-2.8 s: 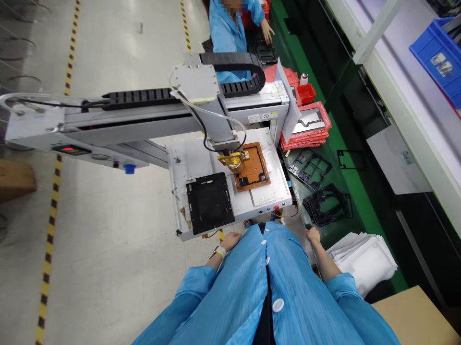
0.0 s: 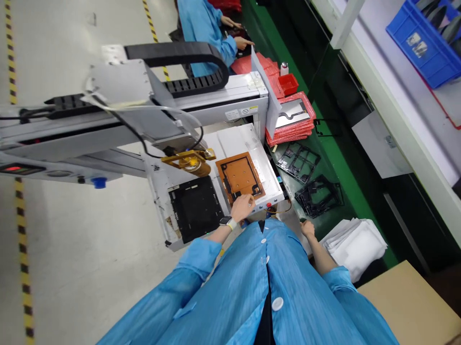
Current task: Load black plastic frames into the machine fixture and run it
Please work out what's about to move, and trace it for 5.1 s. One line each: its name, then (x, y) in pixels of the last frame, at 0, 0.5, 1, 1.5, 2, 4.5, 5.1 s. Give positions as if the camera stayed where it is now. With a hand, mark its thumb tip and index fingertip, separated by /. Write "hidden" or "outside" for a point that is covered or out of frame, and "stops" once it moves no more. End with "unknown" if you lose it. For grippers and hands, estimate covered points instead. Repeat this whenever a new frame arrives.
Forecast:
black plastic frame: (240, 178) (240, 178) (240, 178) (245, 194) (242, 184) (349, 181) (347, 193)
orange hinged fixture lid: (240, 178) (240, 186) (232, 178) (221, 176) (222, 175) stops
left hand: (254, 202)/(253, 203) (264, 185)/(263, 184) (257, 178)/(253, 186) (245, 180)/(242, 191) (249, 181)/(246, 191) (249, 185)/(247, 189) (248, 185)/(243, 196)
right hand: (301, 223)/(302, 226) (295, 230)/(292, 230) (257, 208)/(254, 202) (253, 205)/(254, 205) (261, 213)/(251, 210) (291, 212)/(289, 204) (336, 194)/(335, 193)

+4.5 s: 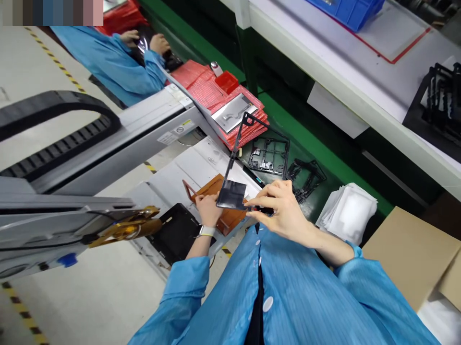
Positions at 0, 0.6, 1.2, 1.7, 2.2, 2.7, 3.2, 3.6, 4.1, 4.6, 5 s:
black plastic frame: (252, 165) (321, 164) (317, 142) stops
orange hinged fixture lid: (193, 196) (190, 195) (193, 196) (188, 201) (183, 207) (187, 203) (207, 201) (219, 202) stops
black plastic frame: hidden hidden (302, 177) (266, 174) (219, 202) (220, 200) (223, 200) (220, 204) stops
left hand: (222, 197)/(222, 202) (218, 198)/(218, 210) (225, 204)/(224, 218) (216, 208)/(217, 222) (207, 214)/(210, 228) (214, 209)/(217, 223) (245, 211)/(245, 220) (253, 212)/(253, 211) (251, 213)/(253, 211) (279, 216)/(282, 215) (312, 217)/(314, 207)
right hand: (244, 213)/(242, 205) (314, 170)/(313, 169) (292, 186)/(295, 184) (276, 192)/(274, 190) (240, 214)/(239, 216) (238, 216)/(237, 216) (250, 224)/(246, 222) (316, 203)/(314, 196) (349, 223)/(359, 227) unknown

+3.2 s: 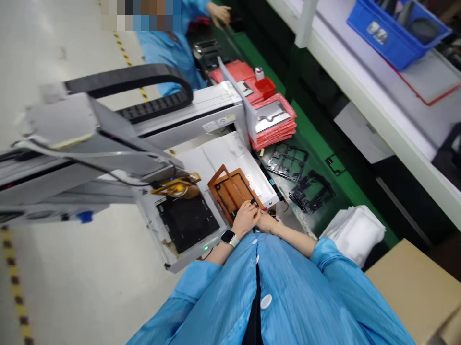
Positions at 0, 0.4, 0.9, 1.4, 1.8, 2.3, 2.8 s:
orange hinged fixture lid: (225, 193) (235, 196) stops
bunch of white foam sleeves: (358, 236) (358, 236) (352, 237) (358, 235) (364, 232) (340, 237) (324, 204)
left hand: (259, 210)/(257, 219) (263, 212)/(263, 212) (260, 214)/(262, 212) (288, 223)/(290, 222) (323, 230)/(325, 222) (320, 232)/(325, 227) (292, 184)/(308, 193)
right hand: (256, 224)/(253, 221) (326, 219)/(325, 211) (352, 245)/(362, 252) unknown

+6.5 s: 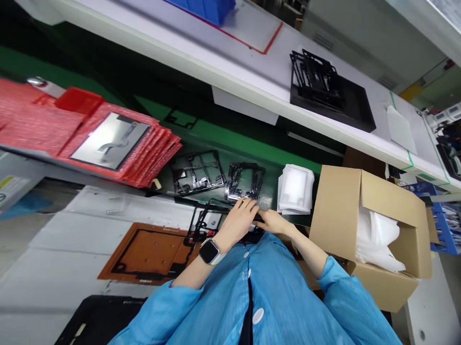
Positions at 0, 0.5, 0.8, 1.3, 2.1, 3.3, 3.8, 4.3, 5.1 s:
bunch of black plastic frames: (220, 222) (241, 188) (248, 176) (246, 174) stops
black hinged fixture lid: (101, 321) (101, 321) (101, 321) (101, 321) outside outside outside outside outside
black plastic frame: (102, 321) (102, 321) (102, 321) (102, 321) (102, 321) outside hidden hidden outside
left hand: (252, 218)/(257, 213) (217, 250)/(219, 252) (183, 281)/(188, 284) (154, 290)/(156, 296) (110, 313)/(117, 308) outside unknown

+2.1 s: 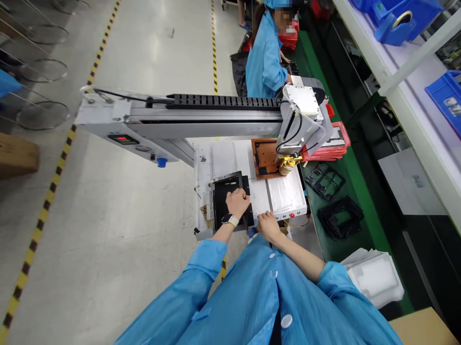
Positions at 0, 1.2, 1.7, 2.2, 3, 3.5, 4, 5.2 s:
black hinged fixture lid: (226, 198) (194, 198) (203, 201) (211, 204) (207, 207) (212, 208) (221, 205) (202, 208)
black plastic frame: (232, 203) (234, 224) (251, 222) (284, 222) (363, 194) (373, 189) (380, 224) (372, 209)
left hand: (244, 197)/(245, 198) (198, 196)/(200, 203) unknown
right hand: (259, 223)/(258, 222) (258, 261)/(243, 262) (274, 262)/(266, 259) (293, 264)/(280, 258) (324, 236)/(318, 227) (336, 216)/(334, 210) (369, 232)/(369, 230) (315, 174)/(318, 173)

